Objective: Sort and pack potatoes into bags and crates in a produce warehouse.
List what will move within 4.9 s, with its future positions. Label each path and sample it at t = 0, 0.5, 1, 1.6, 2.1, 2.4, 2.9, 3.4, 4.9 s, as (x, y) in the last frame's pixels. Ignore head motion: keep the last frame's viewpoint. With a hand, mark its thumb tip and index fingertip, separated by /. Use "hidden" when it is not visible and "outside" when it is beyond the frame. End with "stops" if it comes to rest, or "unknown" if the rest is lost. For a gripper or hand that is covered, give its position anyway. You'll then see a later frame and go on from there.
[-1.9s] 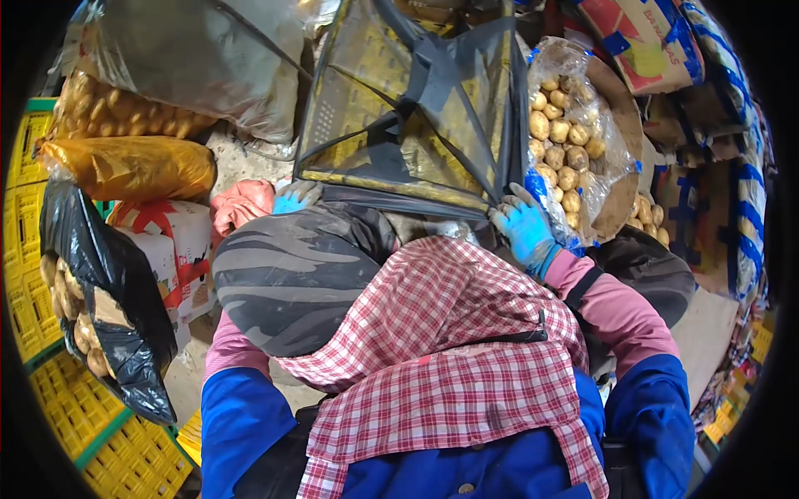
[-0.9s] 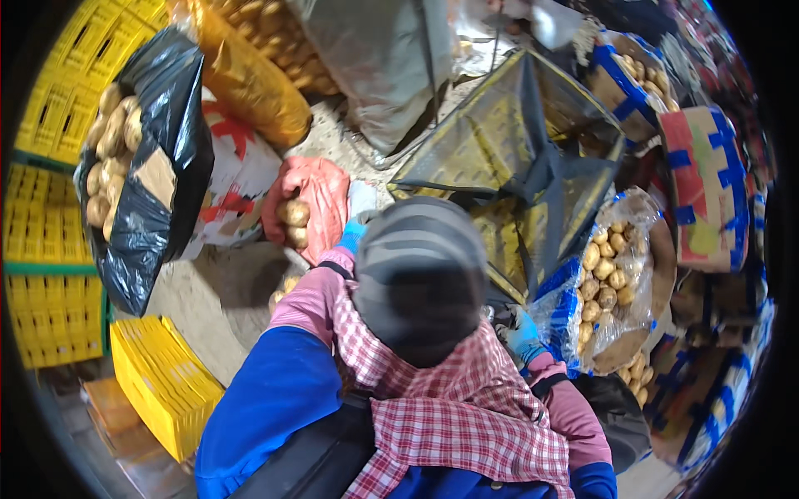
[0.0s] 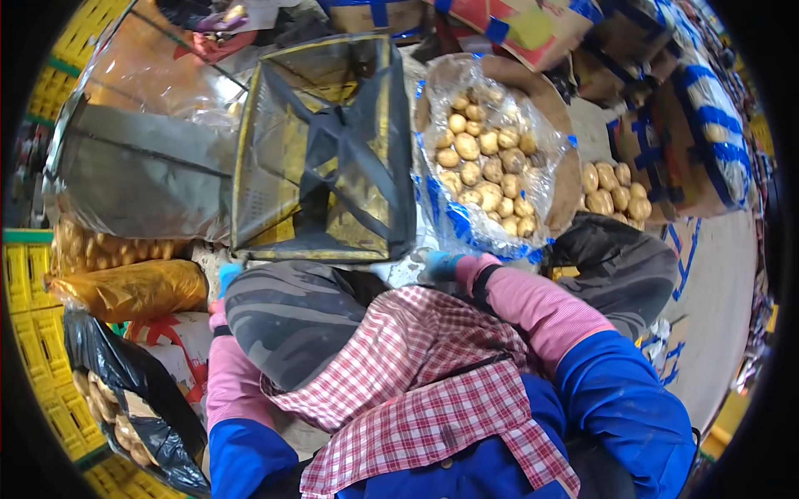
large oval potato: hidden hidden (489, 143) (525, 197) (507, 218) (507, 218) (510, 221) (514, 240) (451, 186)
left hand: (234, 243)/(227, 233) (450, 175)/(454, 135) (465, 164)/(463, 152) (528, 234)/(521, 165) (509, 266)/(489, 170) (516, 256)/(504, 182) (521, 258)/(514, 192) (529, 273)/(526, 209) (459, 194)/(448, 171)
right hand: (420, 278)/(413, 258) (501, 165)/(508, 153) (503, 147)/(494, 140) (553, 227)/(541, 172) (534, 256)/(525, 182) (538, 246)/(529, 185) (546, 229)/(534, 189) (540, 228)/(534, 212) (591, 252)/(585, 252)

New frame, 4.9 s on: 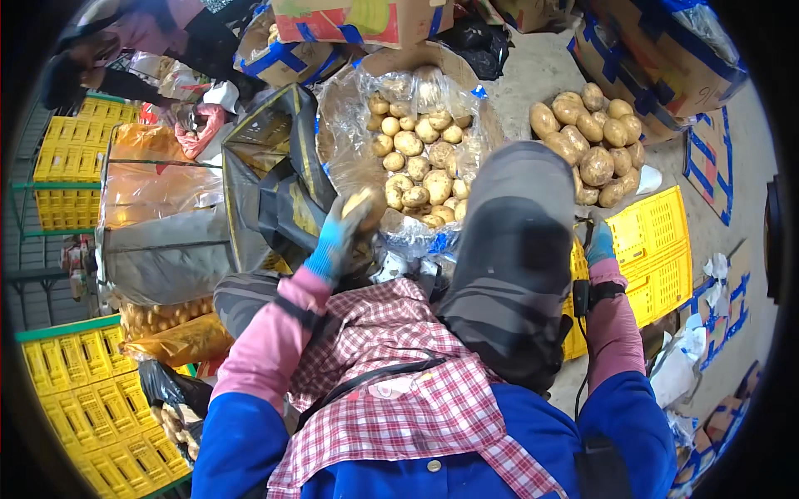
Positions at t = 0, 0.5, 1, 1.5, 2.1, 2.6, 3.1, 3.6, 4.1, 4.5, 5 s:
large oval potato: (362, 206) (530, 113) (540, 124) (485, 67) (194, 170) (234, 215) (175, 204) hidden hidden hidden hidden
round gray basin: (587, 147) (587, 147) (581, 150) (587, 90) (252, 121) (282, 165) (248, 140) (163, 146) (134, 147) (114, 148) (92, 150)
left hand: (368, 211)/(359, 192) (513, 101)/(512, 80) (530, 121)/(529, 111) (464, 74)/(469, 65) (169, 204)/(172, 193) (198, 219)/(207, 215) (172, 203)/(171, 193) (110, 206)/(106, 197) (220, 206)/(231, 190) (302, 250)/(312, 228) (360, 269)/(372, 255)
right hand: (585, 200)/(577, 203) (628, 186)/(624, 187) (633, 196)/(626, 190) (727, 142)/(705, 118) outside/(301, 10) (317, 66)/(331, 74) (240, 71)/(244, 71) (118, 95)/(139, 90) (534, 114)/(536, 93) (593, 304)/(598, 298) (517, 303)/(539, 286)

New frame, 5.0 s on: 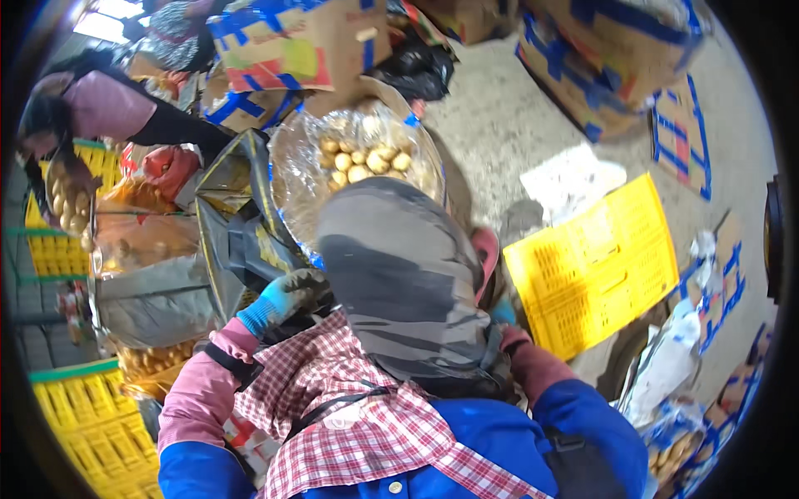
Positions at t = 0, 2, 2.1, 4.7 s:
round gray basin: (69, 200) (69, 200) (69, 200) (540, 83)
left hand: (306, 298)/(315, 284) (228, 289)/(216, 266) (224, 290)/(211, 269) (252, 142)/(261, 125)
right hand: (484, 312)/(506, 291) (271, 225)/(274, 205) (269, 226)/(274, 204) (604, 198)/(605, 179)

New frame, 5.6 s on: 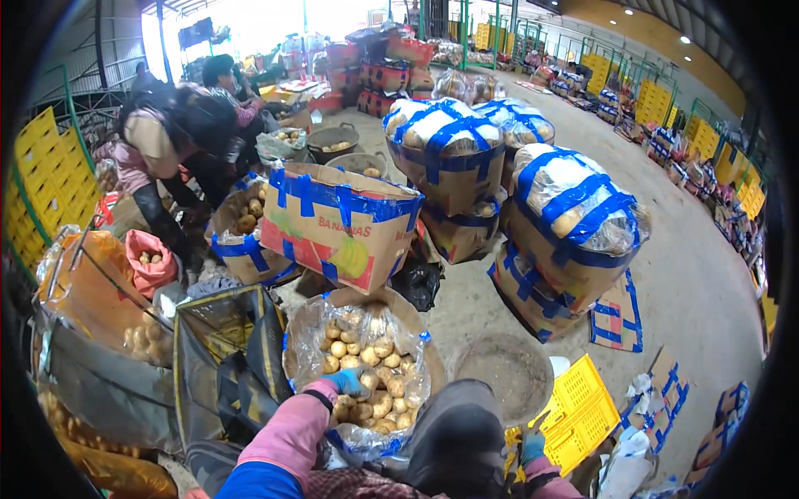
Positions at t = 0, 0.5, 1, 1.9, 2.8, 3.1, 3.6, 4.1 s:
left hand: (370, 396)/(371, 371) (347, 392)/(339, 353) (346, 397)/(339, 385) (305, 378)/(286, 356) (206, 433)/(200, 428) (136, 449)/(121, 426) (90, 430)/(80, 411) (121, 422)/(112, 403)
right hand: (525, 422)/(522, 430) (518, 346)/(506, 330) (504, 447)/(508, 442) (372, 352)/(369, 312) (371, 271)/(375, 238) (396, 19)/(394, 22) unknown

